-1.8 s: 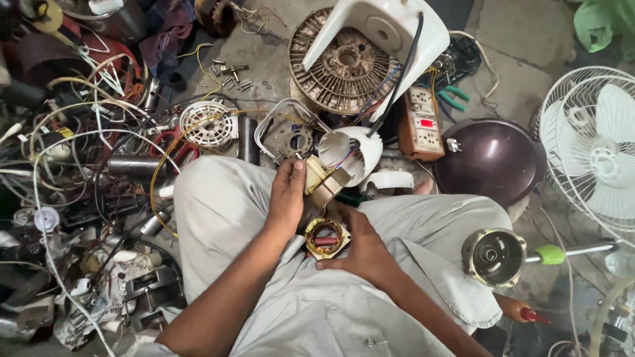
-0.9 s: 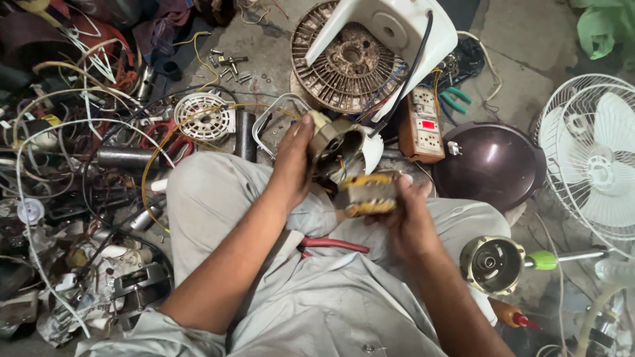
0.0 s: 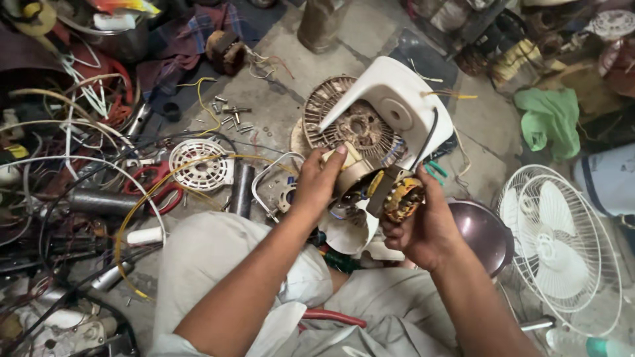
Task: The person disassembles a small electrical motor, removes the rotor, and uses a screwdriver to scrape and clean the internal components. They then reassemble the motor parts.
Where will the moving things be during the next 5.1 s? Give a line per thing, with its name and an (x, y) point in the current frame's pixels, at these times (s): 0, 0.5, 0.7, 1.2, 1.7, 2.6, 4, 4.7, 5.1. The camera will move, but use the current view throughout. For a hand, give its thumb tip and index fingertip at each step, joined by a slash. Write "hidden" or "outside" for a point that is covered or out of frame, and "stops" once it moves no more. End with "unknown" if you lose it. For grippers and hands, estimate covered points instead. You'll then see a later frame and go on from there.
motor stator with yellow windings: (396, 195) (391, 200) (387, 199) (374, 208) (371, 195) (368, 187) (350, 186) (344, 185) (339, 184)
rear motor housing with cream gearbox: (352, 177) (346, 159) (343, 161) (346, 164) (343, 174) (340, 175) (336, 179) (332, 185) (330, 183)
left hand: (339, 149)/(338, 151) (317, 140)/(327, 143) (319, 140)/(328, 142) (322, 142)/(331, 146) (322, 149)/(330, 159) (319, 156)/(325, 163) (327, 156)/(340, 167) (324, 159)/(346, 164) (318, 160)/(341, 163)
right hand: (420, 166)/(388, 194) (417, 166)/(387, 176) (416, 170)/(372, 172) (394, 174)/(350, 185) (398, 169)/(367, 185) (354, 184)/(359, 180) (353, 215)/(351, 155) (339, 220)/(345, 152) (326, 218)/(339, 150)

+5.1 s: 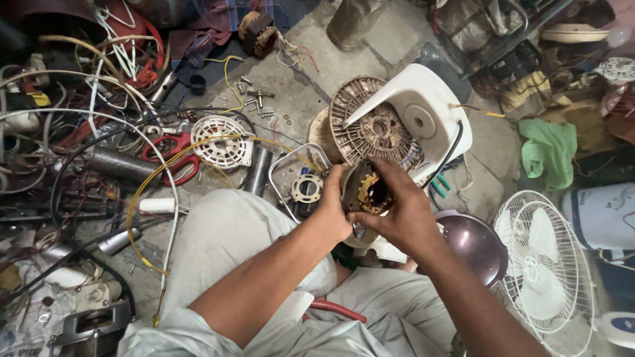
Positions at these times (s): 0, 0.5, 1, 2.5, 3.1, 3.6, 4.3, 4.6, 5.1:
motor stator with yellow windings: (369, 190) (348, 181) (318, 157) (358, 193) (353, 188) (354, 186) (349, 187) (355, 188) (359, 181)
rear motor housing with cream gearbox: (350, 188) (336, 189) (317, 174) (342, 207) (338, 201) (339, 198) (337, 198) (343, 201) (342, 192)
rotor with long steel shaft: hidden hidden hidden (383, 199) (378, 193) (374, 189) (375, 190) (376, 191) (378, 178)
left hand: (342, 164)/(364, 170) (319, 159)/(353, 158) (302, 150)/(334, 153) (326, 169)/(358, 180) (323, 166)/(354, 179) (325, 168)/(362, 176) (320, 169)/(351, 179) (329, 170)/(362, 179) (325, 169)/(361, 173)
right hand: (352, 221)/(373, 158) (605, 287)/(605, 280) outside (397, 213)/(400, 202) (390, 219)/(387, 198) (402, 208)/(400, 198) (381, 215)/(380, 203) (375, 200)/(391, 197) (386, 207)/(403, 171)

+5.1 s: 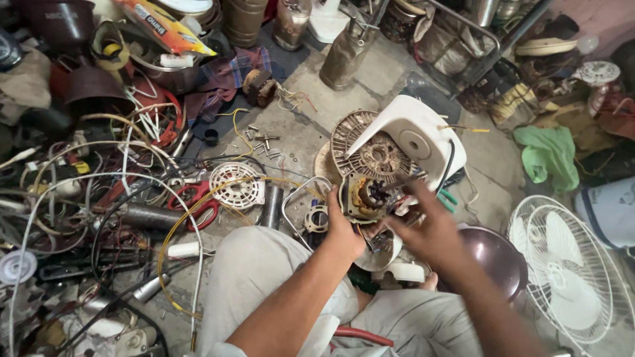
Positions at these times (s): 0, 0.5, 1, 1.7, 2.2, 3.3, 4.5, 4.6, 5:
left hand: (333, 188)/(367, 188) (337, 187)/(370, 193) (332, 187)/(366, 187) (336, 190)/(374, 193) (339, 180)/(366, 183) (331, 180)/(366, 181) (328, 178)/(363, 181) (330, 180)/(366, 181) (328, 177)/(360, 176)
right hand: (393, 216)/(405, 181) (367, 210)/(389, 190) (409, 196)/(410, 185) (393, 197)/(393, 193) (424, 211)/(434, 213) (418, 207)/(409, 194) (415, 204)/(416, 191) (412, 208)/(412, 199) (401, 179)/(411, 192)

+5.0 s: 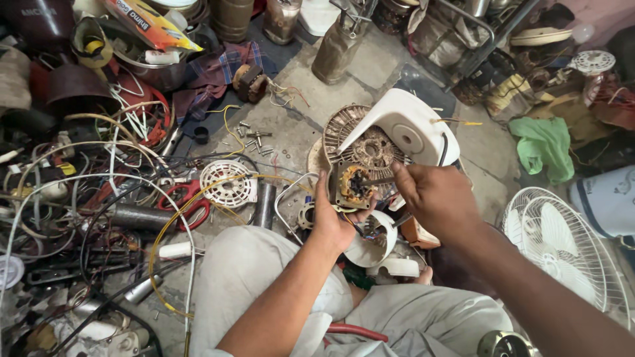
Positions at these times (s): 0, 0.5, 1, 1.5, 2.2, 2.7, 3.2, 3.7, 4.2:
right hand: (394, 174)/(404, 187) (405, 183)/(386, 170) (395, 175)/(400, 168) (413, 181)/(415, 169) (419, 187)/(413, 176) (421, 193)/(419, 177) (402, 182)/(412, 186) (407, 179)/(417, 182) (419, 182)/(423, 182)

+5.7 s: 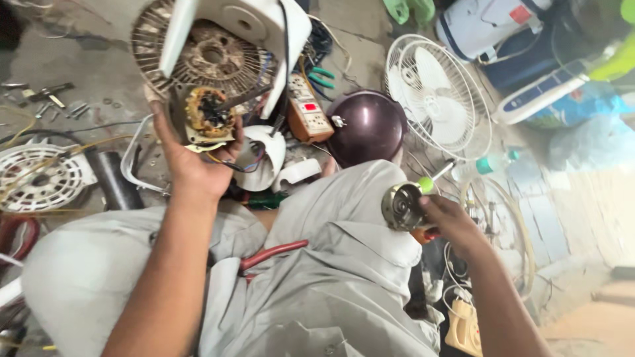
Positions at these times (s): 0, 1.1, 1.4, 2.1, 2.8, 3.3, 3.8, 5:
motor stator with yellow windings: (205, 112) (221, 120) (223, 123) (221, 132) (214, 135) (218, 139) (219, 142) (240, 118)
rear motor housing with cream gearbox: (196, 137) (183, 129) (184, 129) (196, 130) (195, 130) (197, 139) (202, 141) (217, 106)
round metal motor end cover: (404, 206) (296, 100) (293, 103) (227, 129) (226, 135) (224, 135) (223, 141) (253, 121)
rotor with long steel shaft: (220, 106) (250, 114) (251, 116) (280, 130) (271, 139) (266, 128) (268, 130) (294, 143)
left hand: (152, 107)/(205, 95) (182, 113)/(218, 107) (184, 112)/(219, 105) (191, 111)/(233, 107) (189, 113)/(236, 107) (190, 120)/(237, 113) (196, 116)/(241, 114) (263, 141)/(203, 92)
right hand: (427, 201)/(420, 204) (308, 120)/(315, 101) (289, 142)/(312, 117) (240, 171)/(239, 90) (251, 171)/(227, 101) (245, 171)/(220, 100) (241, 175)/(219, 103) (289, 86)/(257, 94)

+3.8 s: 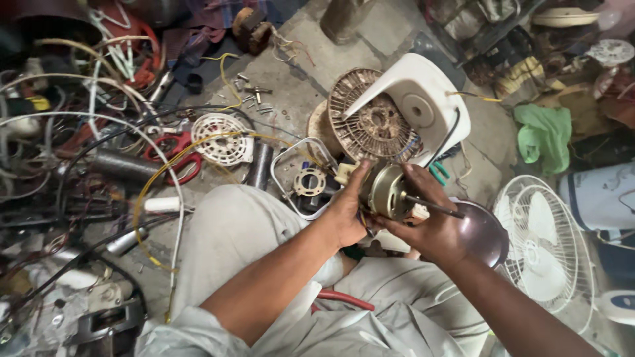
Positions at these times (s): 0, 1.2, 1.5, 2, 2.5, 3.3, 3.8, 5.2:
motor stator with yellow windings: (373, 187) (393, 177) (391, 176) (387, 180) (386, 180) (386, 175) (386, 174) (394, 168)
rear motor housing with cream gearbox: (352, 178) (381, 160) (381, 159) (378, 171) (377, 171) (374, 167) (372, 165) (378, 156)
round metal motor end cover: (390, 192) (405, 187) (400, 185) (395, 187) (394, 186) (397, 181) (481, 211) (442, 267)
rotor with long steel shaft: (418, 200) (426, 220) (421, 217) (418, 217) (415, 208) (411, 192) (399, 182) (415, 189)
left hand: (365, 159)/(391, 174) (415, 208)/(382, 147) (407, 201)/(387, 152) (405, 202)/(379, 156) (404, 196)/(378, 154) (358, 165)/(369, 153) (379, 169)/(361, 152) (392, 177)/(367, 151)
right hand: (379, 222)/(406, 166) (442, 175)/(407, 165) (436, 172)/(406, 165) (407, 193)/(425, 171) (415, 176)/(411, 171) (369, 199)/(425, 165) (447, 221)/(515, 194) (475, 268)/(444, 253)

